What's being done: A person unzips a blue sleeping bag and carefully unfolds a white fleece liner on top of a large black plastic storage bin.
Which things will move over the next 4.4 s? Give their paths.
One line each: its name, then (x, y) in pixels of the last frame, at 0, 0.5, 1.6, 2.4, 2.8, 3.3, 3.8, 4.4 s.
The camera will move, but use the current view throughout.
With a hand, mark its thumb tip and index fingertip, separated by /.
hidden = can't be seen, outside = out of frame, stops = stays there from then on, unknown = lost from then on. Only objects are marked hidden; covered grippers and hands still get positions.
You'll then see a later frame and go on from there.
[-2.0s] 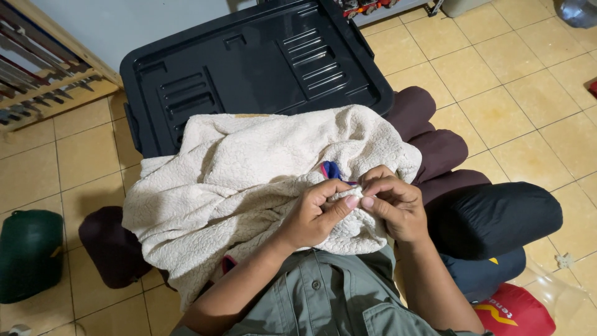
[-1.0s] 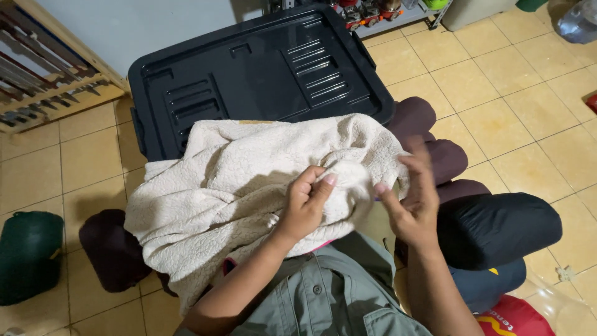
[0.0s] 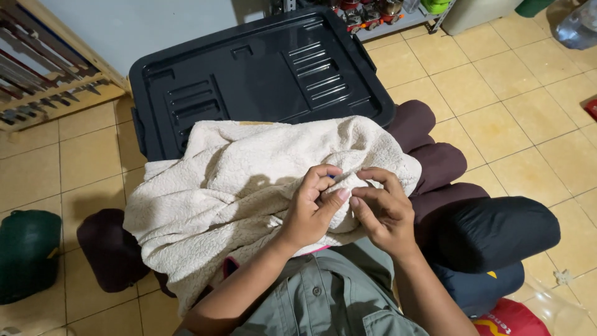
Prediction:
blue sleeping bag with white fleece lining: (266, 190) (267, 190) (266, 190) (262, 194) (269, 190) (267, 191) (263, 191) (253, 193)
left hand: (346, 192)/(341, 173) (344, 190)/(343, 172) (341, 187)/(339, 171) (303, 159)/(295, 146) (302, 191)/(295, 170) (305, 211)/(302, 199) (285, 183)/(289, 185) (291, 180)/(297, 186)
right hand: (352, 198)/(353, 192) (360, 196)/(358, 198) (393, 197)/(389, 203) (335, 212)/(350, 174) (401, 166)/(410, 154) (380, 195)/(380, 178) (399, 164)/(420, 148) (301, 208)/(300, 202)

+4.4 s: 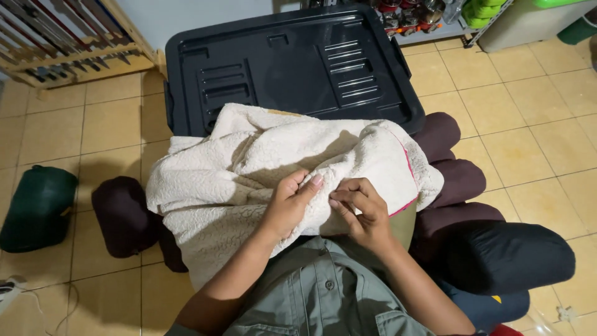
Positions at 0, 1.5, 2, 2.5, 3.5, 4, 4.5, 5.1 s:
blue sleeping bag with white fleece lining: (285, 179) (283, 182) (287, 180) (283, 175) (296, 181) (292, 184) stops
left hand: (324, 172)/(328, 179) (320, 185)/(319, 178) (298, 179)/(300, 189) (287, 170)/(293, 181) (294, 171)/(288, 192) (300, 176)/(306, 185) (283, 194)/(286, 187) (279, 169)/(282, 172)
right hand: (331, 201)/(330, 195) (377, 193)/(370, 177) (428, 189)/(427, 177) (427, 140)/(449, 126) (327, 236)/(311, 220) (333, 198)/(348, 161) (461, 150)/(461, 149) (393, 163)/(405, 143)

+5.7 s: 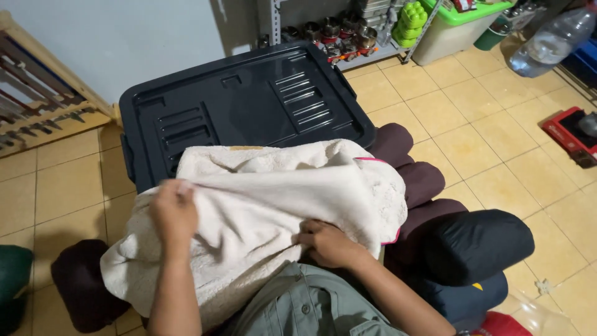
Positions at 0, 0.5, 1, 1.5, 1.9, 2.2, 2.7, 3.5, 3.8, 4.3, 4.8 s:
blue sleeping bag with white fleece lining: (261, 217) (261, 197) (269, 195) (268, 197) (272, 199) (279, 201) (285, 200) (288, 206) (292, 207) (288, 202) (291, 202)
left hand: (191, 193)/(187, 188) (260, 236)/(263, 208) (244, 243)/(268, 216) (255, 234)/(273, 203) (265, 239)/(251, 217) (239, 214)/(240, 209) (249, 182)/(262, 189) (284, 188)/(268, 161) (293, 191)/(288, 203) (273, 173)/(278, 198) (291, 195)/(285, 177)
right hand: (305, 255)/(292, 241) (361, 174)/(357, 167) (337, 202)/(335, 184) (315, 198)/(309, 174) (341, 188)/(331, 177) (407, 180)/(392, 155) (352, 169)/(354, 148) (339, 166)/(338, 165) (359, 151)/(363, 146) (330, 172)/(335, 149) (326, 183)/(322, 177)

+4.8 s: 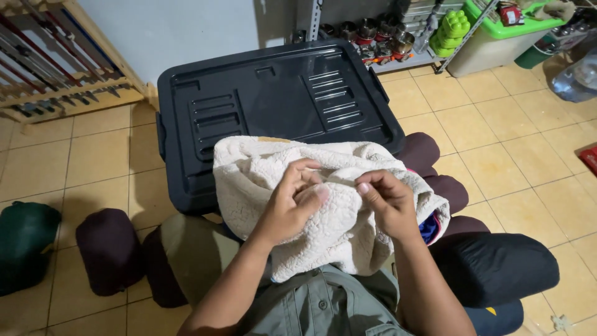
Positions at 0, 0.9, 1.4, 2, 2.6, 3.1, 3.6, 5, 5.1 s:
left hand: (328, 194)/(322, 176) (341, 212)/(342, 202) (343, 214)/(342, 207) (345, 217)/(342, 212) (341, 209)/(339, 201) (305, 163)/(312, 162) (315, 175)/(315, 166) (341, 205)/(342, 207) (336, 203)/(340, 206)
right hand: (360, 186)/(357, 180) (352, 213)/(367, 197) (350, 215)/(366, 199) (355, 217)/(371, 202) (362, 211)/(372, 189) (324, 228)/(322, 221) (364, 206)/(363, 192) (351, 210)/(365, 195) (351, 209)/(365, 194)

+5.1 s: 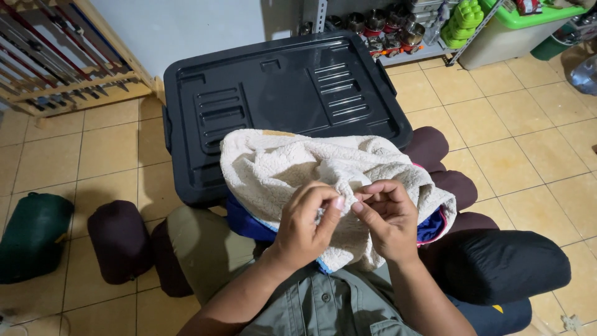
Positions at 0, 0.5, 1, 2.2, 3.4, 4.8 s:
blue sleeping bag with white fleece lining: (334, 194) (334, 196) (333, 196) (326, 195) (335, 200) (313, 156)
left hand: (339, 198)/(343, 200) (314, 196)/(322, 204) (297, 203)/(289, 168) (324, 200)/(320, 192) (250, 192)/(245, 174) (113, 144)/(107, 140)
right hand: (355, 204)/(370, 189) (359, 199)/(374, 186) (380, 179)/(394, 172) (369, 199)/(369, 187) (430, 176)/(448, 162) (519, 98)/(540, 97)

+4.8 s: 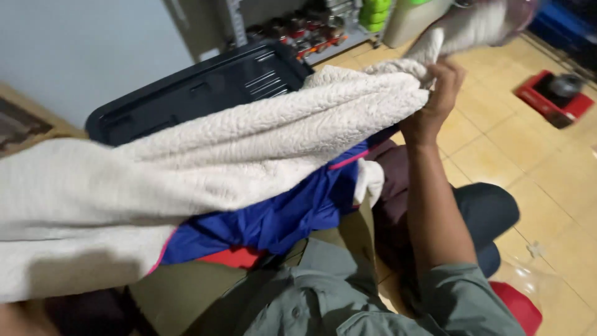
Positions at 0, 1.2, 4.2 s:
blue sleeping bag with white fleece lining: (252, 173) (234, 210) (250, 217)
left hand: (36, 217)/(28, 214) outside/(29, 323) unknown
right hand: (411, 74)/(426, 69) (417, 167)/(423, 164) (405, 212)/(403, 211)

